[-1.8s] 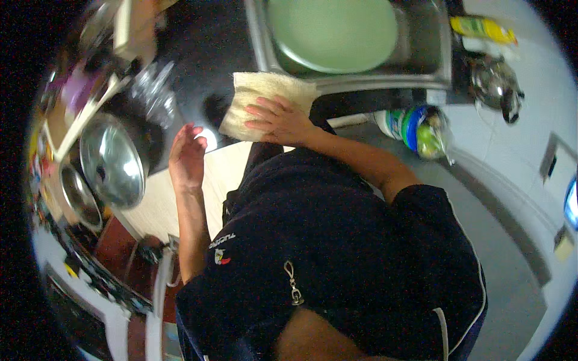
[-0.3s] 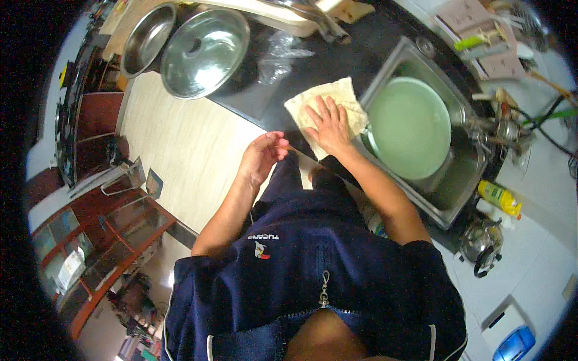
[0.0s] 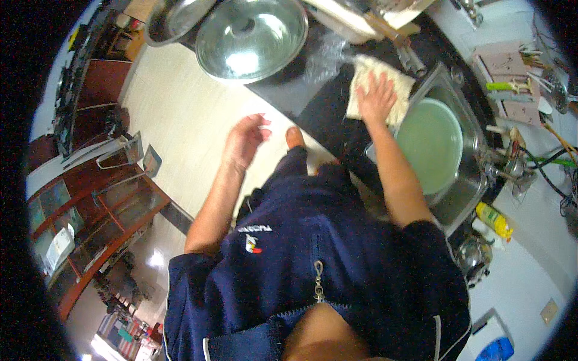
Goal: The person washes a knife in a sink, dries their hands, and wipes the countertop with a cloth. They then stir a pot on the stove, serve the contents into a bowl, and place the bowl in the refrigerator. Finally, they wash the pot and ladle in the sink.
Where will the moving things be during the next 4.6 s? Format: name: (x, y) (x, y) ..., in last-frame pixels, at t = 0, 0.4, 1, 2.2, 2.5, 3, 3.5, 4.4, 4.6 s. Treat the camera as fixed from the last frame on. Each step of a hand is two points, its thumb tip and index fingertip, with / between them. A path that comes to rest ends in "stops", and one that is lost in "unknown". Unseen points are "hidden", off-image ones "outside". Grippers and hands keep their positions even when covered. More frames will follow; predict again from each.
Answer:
cream dishcloth: (379, 92) (336, 124) (362, 115) (362, 115) (362, 115) (362, 115) hidden hidden hidden
left hand: (255, 117)/(264, 115) (245, 120)/(252, 119) (353, 112)/(358, 113) (271, 161)/(275, 159) (227, 157)/(231, 153) (203, 195)/(205, 193) (181, 191)/(185, 191) (114, 124)/(116, 123) (113, 100)/(113, 99)
right hand: (360, 88)/(373, 74) (313, 139)/(320, 115) (382, 113)/(371, 108) (388, 136)/(382, 138) (297, 117)/(294, 120) (208, 151)/(212, 144) (164, 102)/(171, 98) (136, 58)/(142, 56) (135, 42)/(141, 39)

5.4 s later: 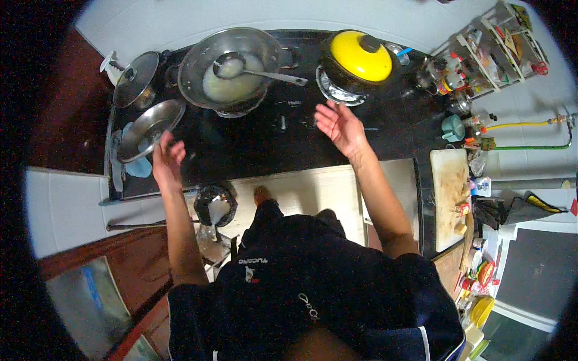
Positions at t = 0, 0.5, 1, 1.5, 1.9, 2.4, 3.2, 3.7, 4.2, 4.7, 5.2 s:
metal wok with two black handles: (229, 69) (229, 69) (232, 71) (234, 72) (233, 76) (232, 97) (404, 276) (399, 280) (413, 277) stops
long steel ladle: (257, 73) (252, 76) (246, 71) (256, 67) (279, 62) (294, 103) (405, 305) (400, 298) (417, 304) (404, 302) (410, 296)
left hand: (157, 145)/(168, 135) (169, 78)/(167, 82) (192, 62)/(187, 63) (208, 61)/(200, 69) (198, 67)/(196, 69) (186, 95)/(188, 96) (382, 253)/(381, 252) (390, 253)/(391, 254) (413, 254)/(413, 253) (415, 253)/(412, 252) (430, 246)/(414, 252)
right hand: (344, 102)/(328, 102) (285, 79)/(288, 92) (279, 91)/(277, 98) (287, 104)/(289, 92) (316, 103)/(317, 88) (343, 157)/(348, 141) (390, 333)/(396, 329) (370, 323)/(375, 322) (391, 326)/(395, 326) (384, 331)/(389, 328) (389, 320)/(391, 319)

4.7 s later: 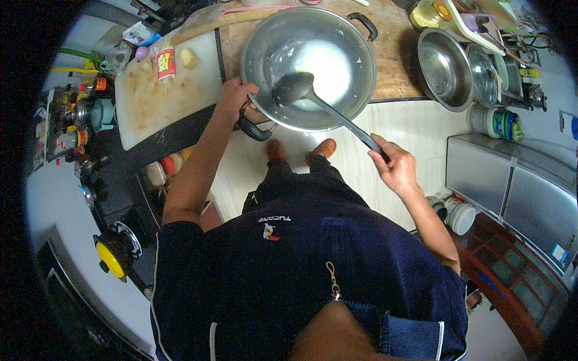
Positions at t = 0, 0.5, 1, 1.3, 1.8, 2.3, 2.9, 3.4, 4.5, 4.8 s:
metal wok with two black handles: (308, 69) (306, 68) (307, 67) (308, 67) (311, 69) (311, 71) (308, 72) (310, 72) (330, 56) (330, 56)
long steel ladle: (329, 110) (326, 94) (321, 95) (349, 120) (344, 105) (377, 90) (367, 100) (369, 109) (347, 98) (347, 98)
left hand: (255, 87)/(255, 87) (242, 64)/(259, 81) (243, 61)/(257, 84) (240, 59)/(254, 74) (245, 56)/(252, 70) (244, 68)/(256, 81) (247, 83)/(265, 92) (242, 91)/(266, 97) (238, 138)/(253, 137) (303, 153)/(301, 158)
right hand: (373, 153)/(376, 138) (358, 138)/(364, 127) (349, 141)/(355, 127) (393, 161)/(394, 143) (396, 136)/(391, 117) (406, 140)/(408, 132) (388, 150)/(391, 143) (389, 171)/(389, 163) (428, 161)/(428, 148) (440, 162)/(438, 152)

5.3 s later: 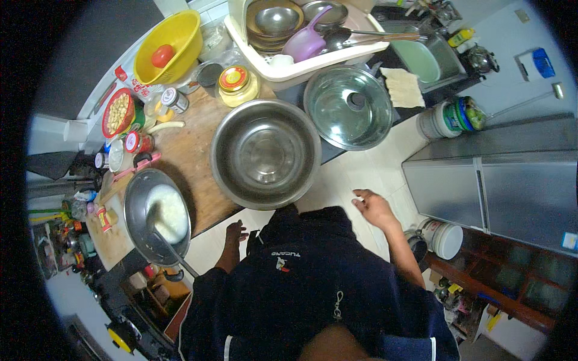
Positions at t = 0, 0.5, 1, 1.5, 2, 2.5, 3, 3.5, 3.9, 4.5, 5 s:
pull-out dish rack drawer: hidden hidden hidden hidden (351, 153) (358, 176) (360, 186) stops
left hand: (240, 219)/(242, 223) (258, 241)/(260, 241) (291, 256)/(291, 256) (283, 264)/(284, 263) (281, 266)/(281, 265) (287, 233)/(282, 230) (299, 235)/(293, 232) (300, 239)/(295, 237) (298, 239)/(295, 237) (298, 240)/(294, 237) (299, 237)/(296, 233)
right hand: (355, 201)/(357, 194) (369, 140)/(360, 140) (367, 132)/(355, 129) (368, 127)/(355, 123) (367, 132)/(358, 137) (384, 170)/(373, 173) (388, 186)/(379, 187) (391, 187)/(388, 189) (371, 190)/(368, 192) (358, 195)/(356, 199) (364, 179)/(368, 186)

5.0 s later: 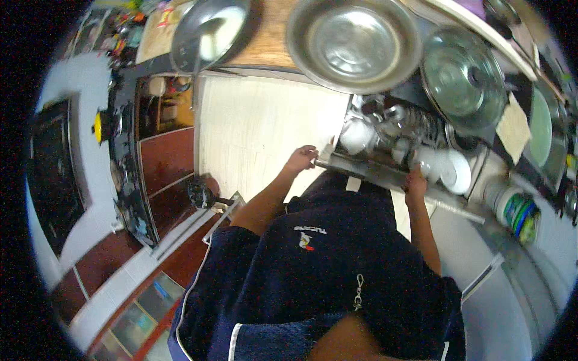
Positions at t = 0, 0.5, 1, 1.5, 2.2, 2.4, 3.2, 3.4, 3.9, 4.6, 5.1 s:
metal wok with two black handles: (211, 32) (211, 32) (211, 32) (211, 32) (211, 32) (211, 32) (211, 32) (211, 32) (201, 47) (140, 85) (137, 79)
long steel ladle: (198, 61) (198, 61) (198, 61) (198, 61) (198, 61) (198, 61) (198, 61) (198, 61) (198, 61) (198, 61) (163, 78)
white ceramic bowl: (356, 136) (356, 136) (353, 136) (353, 137) (365, 143) (355, 145) (268, 28) (264, 3) (248, 2) (218, 17) (211, 22)
left hand: (314, 156)/(315, 150) (315, 157)/(314, 151) (301, 160)/(300, 161) (293, 171)/(293, 171) (300, 165)/(300, 165) (298, 169)/(299, 168) (167, 137)/(175, 132) (170, 91)/(179, 91) (190, 75)/(192, 77) (148, 130)/(151, 131) (151, 119)/(152, 122)
right hand: (413, 163)/(409, 173) (396, 152)/(394, 157) (367, 137)/(361, 142) (367, 141)/(365, 144) (385, 149)/(377, 150) (379, 153)/(371, 158) (303, 42)/(309, 36) (291, 12)/(301, 9) (268, 10)/(283, 11) (236, 35)/(236, 26) (191, 97)/(200, 101)

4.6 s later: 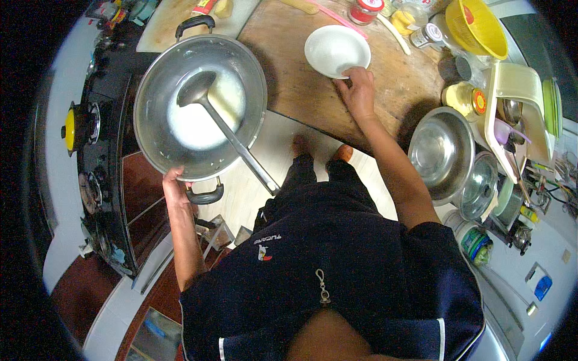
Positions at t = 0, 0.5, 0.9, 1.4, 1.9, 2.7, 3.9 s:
metal wok with two black handles: (201, 107) (210, 101) (222, 90) (233, 70) (254, 52) (299, 36) (325, 26)
long steel ladle: (226, 131) (247, 107) (279, 76) (244, 119) (249, 110) (253, 103) (324, 88)
left hand: (178, 167)/(182, 170) (192, 156)/(195, 163) (193, 143)/(198, 136) (179, 121)/(182, 125) (173, 104)/(173, 107) (184, 86)/(180, 82) (197, 78)/(186, 38)
right hand: (339, 81)/(346, 73) (287, 155)/(288, 157) (321, 134)/(331, 137) (310, 174)/(317, 160) (315, 171)/(323, 158) (321, 168)/(330, 155) (371, 150)/(377, 144)

